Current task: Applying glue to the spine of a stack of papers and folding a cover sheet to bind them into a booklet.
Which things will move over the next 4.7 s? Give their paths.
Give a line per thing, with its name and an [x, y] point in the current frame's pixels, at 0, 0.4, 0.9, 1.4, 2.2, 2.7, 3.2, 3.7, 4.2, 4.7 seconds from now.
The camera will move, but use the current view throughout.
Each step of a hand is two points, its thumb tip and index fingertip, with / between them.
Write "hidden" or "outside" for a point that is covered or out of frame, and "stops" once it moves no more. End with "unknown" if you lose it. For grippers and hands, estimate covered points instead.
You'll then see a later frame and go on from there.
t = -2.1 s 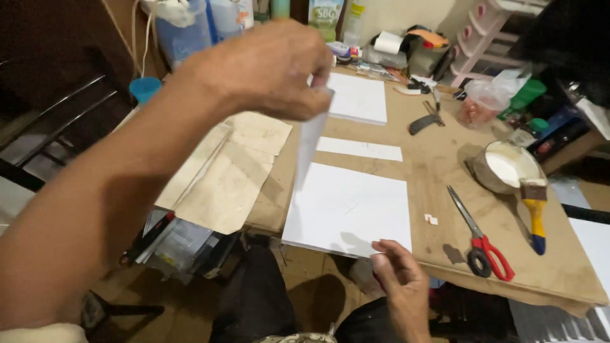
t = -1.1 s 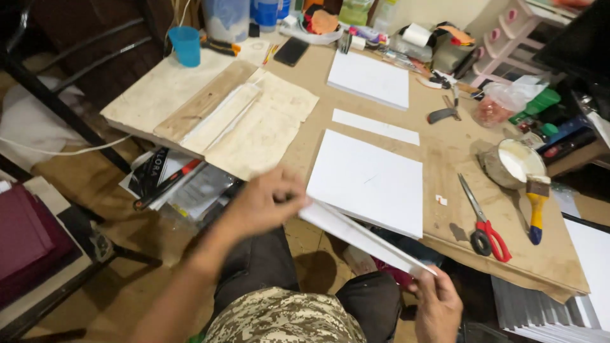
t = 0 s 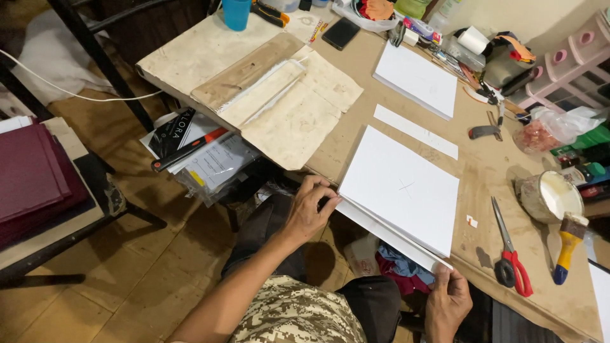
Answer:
white paper spine strip: [391, 236] [391, 235] [392, 235] [387, 234] [387, 232] [391, 231] [385, 226] [378, 221] [387, 228] [391, 231]
left hand: [338, 200]/[333, 197] [340, 199]/[332, 198] [336, 198]/[332, 198] [336, 202]/[331, 199] [340, 200]/[333, 199] [335, 202]/[356, 174] [346, 202]/[361, 175] [353, 202]/[366, 176] [340, 198]/[362, 179] [349, 219]/[359, 219]
right hand: [445, 265]/[439, 269] [446, 264]/[442, 269] [447, 265]/[442, 267] [444, 268]/[442, 269] [444, 262]/[442, 266] [448, 263]/[463, 262] [405, 245]/[421, 231] [405, 235]/[416, 218] [439, 261]/[445, 237] [426, 267]/[426, 260]

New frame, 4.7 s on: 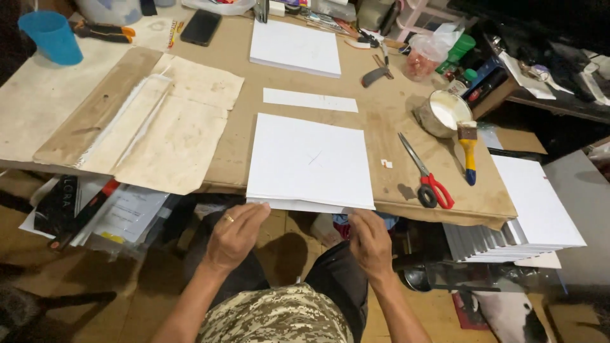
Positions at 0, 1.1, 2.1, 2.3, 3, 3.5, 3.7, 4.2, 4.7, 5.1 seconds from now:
white paper spine strip: [308, 206] [313, 207] [292, 204] [320, 208] [309, 205] [341, 207] [308, 203] [289, 203] [305, 202] [309, 205]
left hand: [262, 213]/[270, 209] [303, 203]/[311, 189] [254, 197]/[258, 172] [244, 202]/[249, 159] [257, 195]/[256, 165] [265, 195]/[270, 169] [263, 194]/[269, 171] [261, 197]/[262, 159] [254, 199]/[256, 156] [259, 218]/[259, 160]
right hand: [354, 222]/[350, 217] [328, 212]/[323, 202] [300, 198]/[298, 188] [259, 195]/[262, 173] [358, 206]/[372, 179] [295, 199]/[289, 192] [344, 207]/[342, 201] [285, 206]/[290, 186] [359, 209]/[362, 190] [381, 189]/[382, 181]

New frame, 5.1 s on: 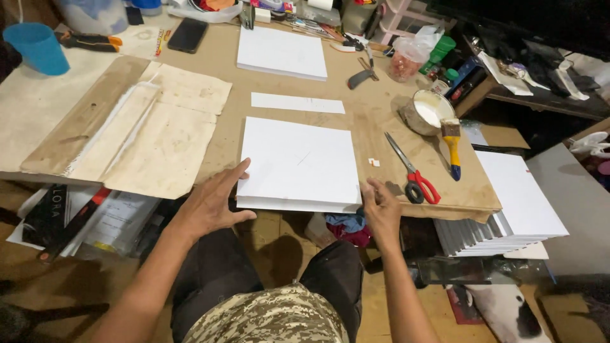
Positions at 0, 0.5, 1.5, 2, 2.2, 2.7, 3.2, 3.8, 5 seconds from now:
white paper spine strip: [298, 204] [292, 219] [313, 191] [303, 180] [304, 175] [298, 174] stops
white paper stack marked with an X: [299, 160] [296, 172] [437, 160] [308, 145] [301, 142] stops
left hand: [250, 218]/[248, 162] [277, 224]/[293, 196] [327, 126]/[289, 32] [258, 142]/[235, 114] [228, 132]/[227, 105] [245, 171]/[247, 141] [251, 160]/[244, 141] [266, 165]/[270, 156] [295, 195]/[306, 166]
right hand: [368, 186]/[369, 179] [345, 206]/[354, 203] [406, 228]/[433, 233] [340, 127]/[350, 128] [380, 128]/[393, 118] [356, 189]/[369, 166] [353, 173]/[365, 161] [353, 169]/[364, 162] [375, 166]/[379, 164]

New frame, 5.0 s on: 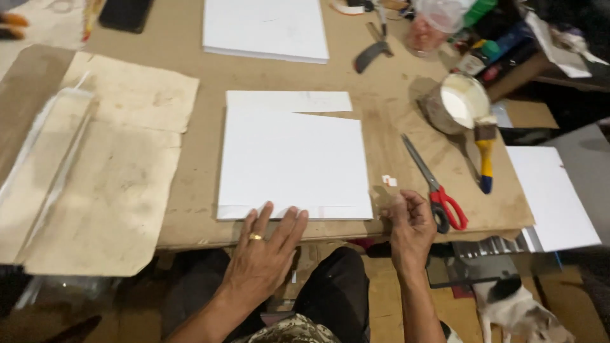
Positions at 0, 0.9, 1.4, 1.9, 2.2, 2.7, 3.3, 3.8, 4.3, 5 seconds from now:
left hand: [292, 247]/[305, 215] [259, 254]/[261, 216] [270, 259]/[267, 208] [303, 249]/[313, 202] [264, 253]/[249, 204] [253, 262]/[234, 204] [203, 233]/[204, 181] [225, 222]/[223, 181] [225, 219]/[227, 186] [231, 223]/[232, 177]
right hand: [394, 201]/[398, 196] [328, 248]/[346, 216] [323, 244]/[342, 213] [333, 240]/[345, 209] [322, 241]/[344, 206] [263, 254]/[265, 218] [280, 237]/[287, 207] [243, 218]/[247, 202] [354, 223]/[341, 210] [337, 134]/[334, 116]

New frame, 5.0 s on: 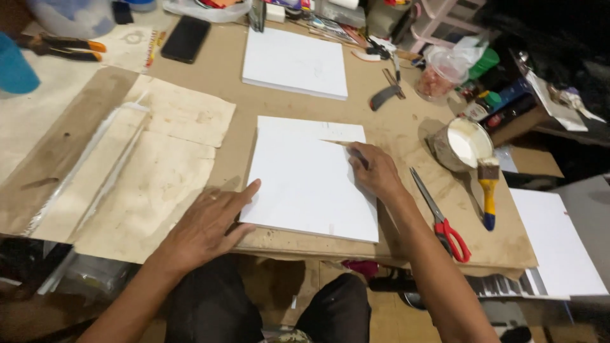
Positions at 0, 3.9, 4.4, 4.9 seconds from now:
white paper stack marked with an X: [311, 185] hidden hidden [390, 298]
left hand: [251, 230]/[258, 189] outside/[194, 325] outside outside/[348, 331]

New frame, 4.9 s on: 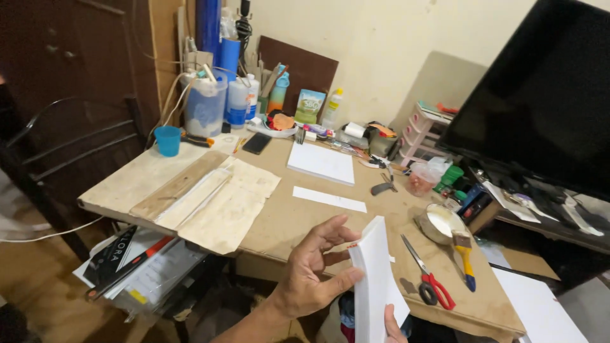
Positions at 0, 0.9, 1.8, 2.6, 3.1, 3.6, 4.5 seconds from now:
white paper stack marked with an X: [377, 281] [397, 303] [376, 268] [349, 238] [395, 275] outside [549, 331]
left hand: [358, 273]/[345, 219] [346, 277]/[343, 209] [320, 241]/[326, 223] [306, 222]/[303, 209] [360, 237]/[360, 236] [412, 263]/[411, 240] [321, 240]/[317, 226]

